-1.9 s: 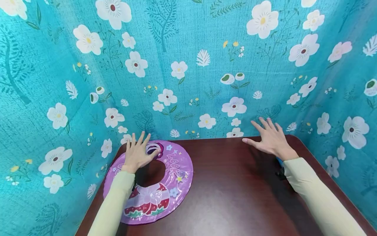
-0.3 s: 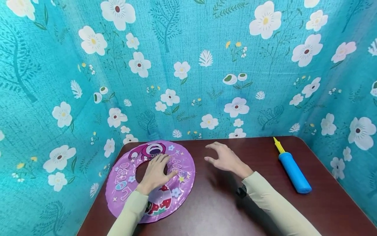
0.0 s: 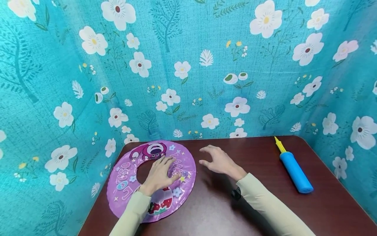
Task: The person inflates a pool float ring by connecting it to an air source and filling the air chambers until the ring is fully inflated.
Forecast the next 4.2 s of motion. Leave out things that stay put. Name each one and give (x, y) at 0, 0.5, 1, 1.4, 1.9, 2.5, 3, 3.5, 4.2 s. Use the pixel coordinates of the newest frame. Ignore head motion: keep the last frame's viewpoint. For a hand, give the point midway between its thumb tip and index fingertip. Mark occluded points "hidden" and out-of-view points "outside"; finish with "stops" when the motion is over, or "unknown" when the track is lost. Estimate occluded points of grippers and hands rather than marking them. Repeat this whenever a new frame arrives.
left hand: (181, 168) (184, 172) (185, 175) (185, 175) stops
right hand: (203, 157) (195, 165) (190, 170) (188, 174) (187, 175) (187, 174) (188, 174) (192, 175) (201, 172)

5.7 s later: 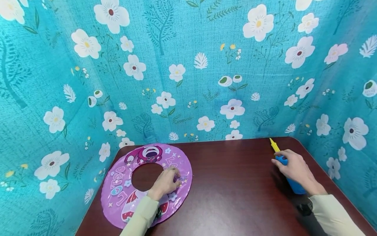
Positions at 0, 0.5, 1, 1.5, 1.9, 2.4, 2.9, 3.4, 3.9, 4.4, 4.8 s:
blue hand pump with yellow nozzle: (289, 169) (289, 169) (288, 170) (288, 169) (288, 169) (286, 165) (274, 162) (261, 164) (249, 166) (233, 167) (223, 170)
right hand: (278, 158) (291, 162) (290, 167) (289, 170) (291, 170) (291, 167) (275, 162) (260, 164) (247, 167) (233, 169) (223, 172)

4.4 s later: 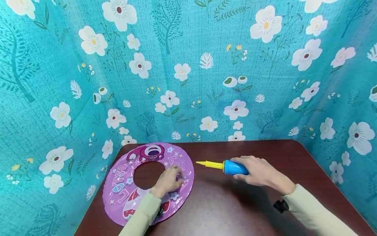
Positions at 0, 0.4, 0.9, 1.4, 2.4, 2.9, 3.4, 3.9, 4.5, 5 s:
blue hand pump with yellow nozzle: (237, 168) (227, 171) (219, 174) (217, 175) (213, 169) (209, 167) (211, 165) (214, 166) (217, 168) (220, 169)
left hand: (186, 181) (186, 181) (186, 180) (186, 181) (187, 180) (187, 181) (188, 180) (187, 179) (202, 175) (209, 173)
right hand: (236, 170) (226, 173) (220, 176) (218, 178) (215, 173) (210, 174) (215, 172) (219, 169) (223, 168) (227, 169)

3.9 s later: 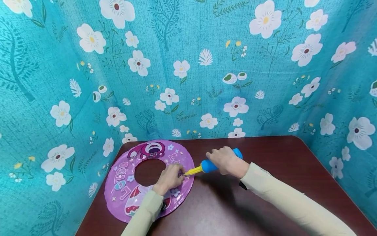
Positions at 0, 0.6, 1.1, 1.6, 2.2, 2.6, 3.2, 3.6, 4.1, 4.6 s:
blue hand pump with yellow nozzle: (214, 163) (217, 165) (220, 166) (236, 160) (217, 166) (231, 160) (216, 164) (228, 161) (220, 166) (233, 162)
left hand: (187, 176) (202, 172) (209, 170) (209, 170) (207, 171) (208, 171) (210, 172) stops
right hand: (219, 166) (223, 165) (227, 166) (246, 160) (222, 166) (238, 160) (222, 164) (236, 160) (225, 166) (241, 161)

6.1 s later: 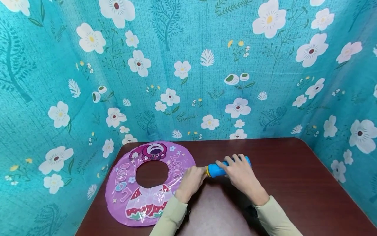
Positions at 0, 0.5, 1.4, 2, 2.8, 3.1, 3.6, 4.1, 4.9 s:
blue hand pump with yellow nozzle: (220, 169) (234, 164) (231, 165) (229, 164) (226, 167) (232, 165) (223, 168) (228, 169) (235, 167)
right hand: (224, 168) (242, 164) (238, 166) (235, 165) (232, 168) (239, 166) (227, 170) (234, 169) (241, 167)

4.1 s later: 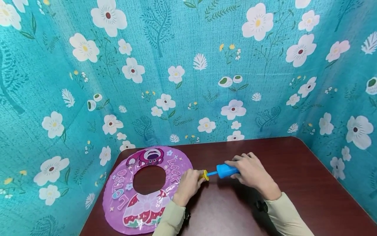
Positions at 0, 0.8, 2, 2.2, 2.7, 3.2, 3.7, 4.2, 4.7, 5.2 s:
right hand: (231, 170) (238, 168) (221, 172) (227, 171) (228, 171) (235, 169) (229, 171) (229, 170) (233, 170) (223, 171)

